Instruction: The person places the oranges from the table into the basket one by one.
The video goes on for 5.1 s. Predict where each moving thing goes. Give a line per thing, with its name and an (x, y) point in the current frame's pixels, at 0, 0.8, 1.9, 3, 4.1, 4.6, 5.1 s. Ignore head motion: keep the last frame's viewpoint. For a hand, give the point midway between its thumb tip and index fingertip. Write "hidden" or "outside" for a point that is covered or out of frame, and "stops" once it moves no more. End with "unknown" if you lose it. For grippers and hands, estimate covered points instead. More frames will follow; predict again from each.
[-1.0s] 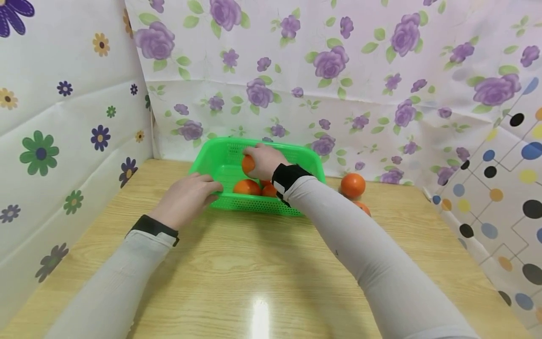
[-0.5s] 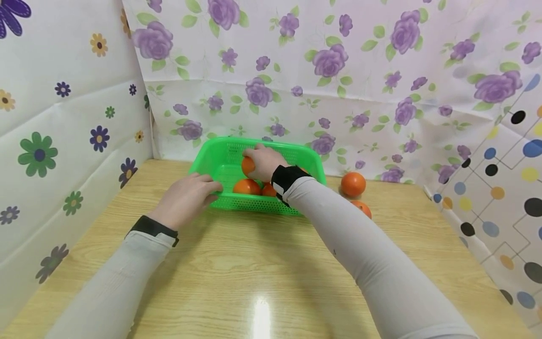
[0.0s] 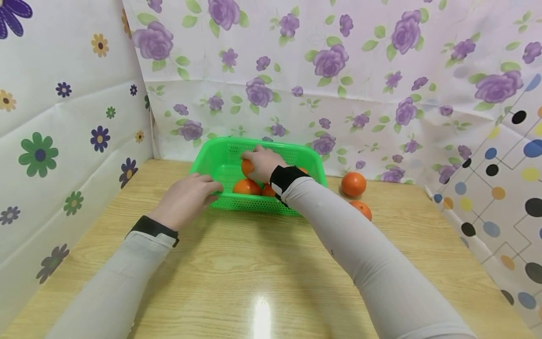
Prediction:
orange: (250, 168) (244, 168) (244, 174) (261, 173) stops
left hand: (218, 196) (218, 196) (219, 197) (223, 196) (243, 199) stops
right hand: (242, 166) (237, 167) (241, 172) (312, 173) (355, 202) (348, 209) (348, 210)

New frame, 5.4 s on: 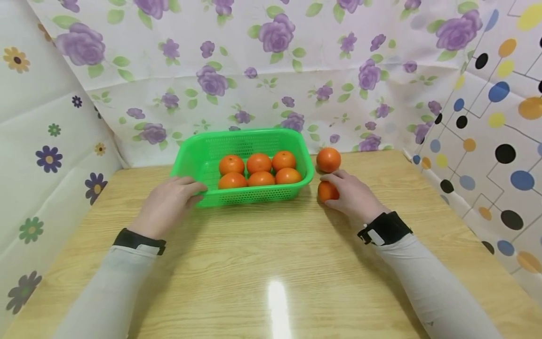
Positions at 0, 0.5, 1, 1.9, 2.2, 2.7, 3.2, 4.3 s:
orange: (329, 191) (332, 179) (308, 158) (271, 155) (254, 155) (240, 161) (234, 172) (233, 177)
right hand: (319, 190) (321, 178) (299, 158) (262, 155) (246, 155) (232, 161) (231, 162) (256, 163)

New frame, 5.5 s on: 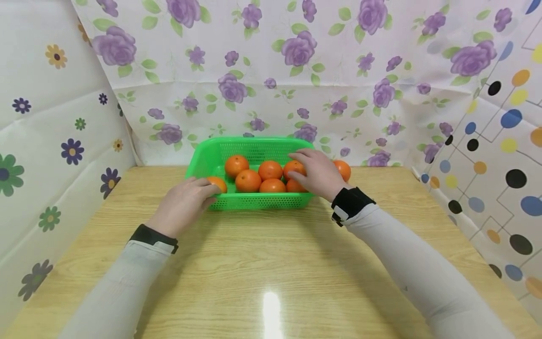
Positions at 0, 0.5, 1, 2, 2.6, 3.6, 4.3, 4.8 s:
orange: (340, 171) (340, 171) (340, 171) (336, 173) (335, 173) (334, 172) (338, 160) (318, 144)
right hand: (286, 165) (304, 163) (320, 162) (326, 170) (326, 171) (325, 171) (330, 160) (310, 144)

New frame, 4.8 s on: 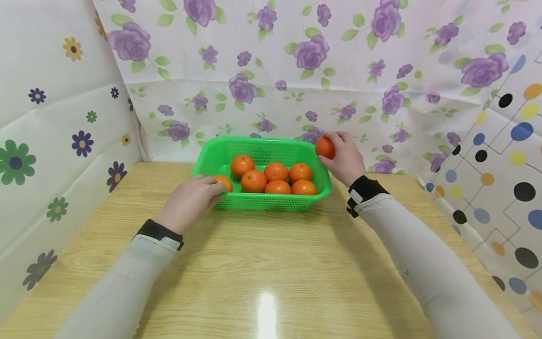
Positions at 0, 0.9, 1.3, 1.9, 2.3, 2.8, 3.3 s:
orange: (326, 148) (294, 155) (292, 154) (291, 155) (289, 156) (286, 158) (278, 165)
right hand: (317, 147) (285, 153) (283, 152) (283, 154) stops

